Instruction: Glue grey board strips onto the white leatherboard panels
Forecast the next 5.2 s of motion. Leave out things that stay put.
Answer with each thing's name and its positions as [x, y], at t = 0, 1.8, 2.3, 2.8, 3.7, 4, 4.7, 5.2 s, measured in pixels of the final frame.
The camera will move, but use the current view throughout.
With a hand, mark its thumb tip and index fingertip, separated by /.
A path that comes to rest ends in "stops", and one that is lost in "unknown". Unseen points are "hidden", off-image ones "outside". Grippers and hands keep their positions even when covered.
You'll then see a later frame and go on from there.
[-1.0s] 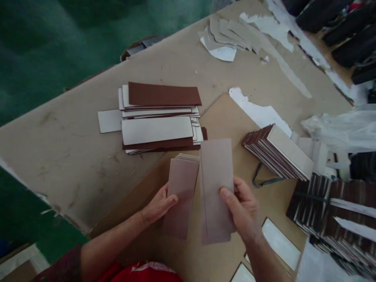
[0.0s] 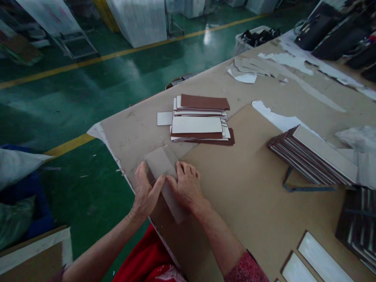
stack of grey board strips: [166, 179] [163, 162] [163, 169] stops
single grey board strip: hidden hidden hidden [159, 173] outside outside outside [216, 274]
white leatherboard panel: hidden outside outside outside outside outside [212, 264] [207, 279]
left hand: [163, 176]/[144, 161] [152, 174]/[150, 158] [152, 183]/[176, 174] [152, 184]/[175, 167] outside outside [188, 259]/[206, 237] [184, 255]/[200, 235]
right hand: [168, 175]/[177, 161] outside outside outside outside outside outside outside

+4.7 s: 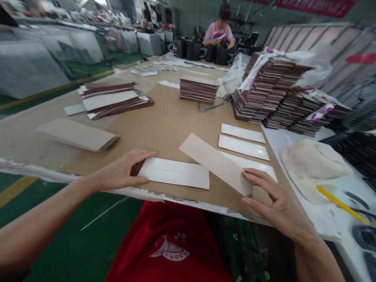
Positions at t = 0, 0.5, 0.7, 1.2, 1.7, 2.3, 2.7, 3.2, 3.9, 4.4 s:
single grey board strip: [216, 163] [173, 169] [167, 168] [167, 169] [167, 170] [167, 170] [164, 171] [166, 171] [165, 172] [173, 176]
white leatherboard panel: [175, 172] [171, 179] [169, 179] [169, 179] [173, 180] [172, 180] [166, 181] [167, 181] [165, 181] [173, 185]
left hand: [148, 179]/[155, 154] [140, 175]/[144, 150] [140, 178]/[145, 152] [138, 174]/[145, 153] [140, 175]/[145, 153] [140, 176]/[145, 155] [140, 176]/[147, 161] [141, 175]/[147, 163] [141, 181]/[151, 167] [146, 187]/[155, 169]
right hand: [244, 196]/[242, 175] [204, 180]/[197, 165] [202, 179]/[195, 165] [201, 181]/[195, 167] [202, 182]/[195, 168] [201, 183]/[195, 169] [199, 184]/[192, 169] [198, 187]/[193, 171] [179, 202]/[185, 175] [193, 207]/[203, 176]

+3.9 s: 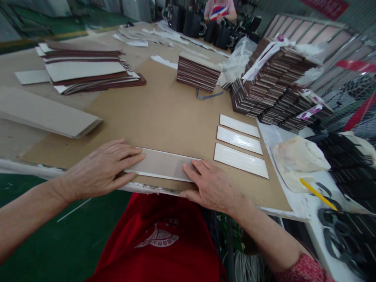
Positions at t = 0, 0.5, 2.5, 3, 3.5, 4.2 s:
single grey board strip: [163, 164] [172, 169] [208, 50] [203, 59] [206, 61] [206, 61]
white leatherboard panel: [163, 174] [172, 178] [207, 53] [203, 60] [205, 63] [205, 63]
left hand: [135, 173]/[145, 158] [140, 180]/[150, 161] [180, 54]/[185, 58] [179, 55]/[188, 57] [184, 61]/[191, 49] [216, 161]/[221, 146]
right hand: [179, 196]/[184, 168] [193, 200]/[202, 169] [231, 76]/[222, 71] [222, 70]/[216, 68] [227, 73]/[221, 66] [268, 174]/[266, 165]

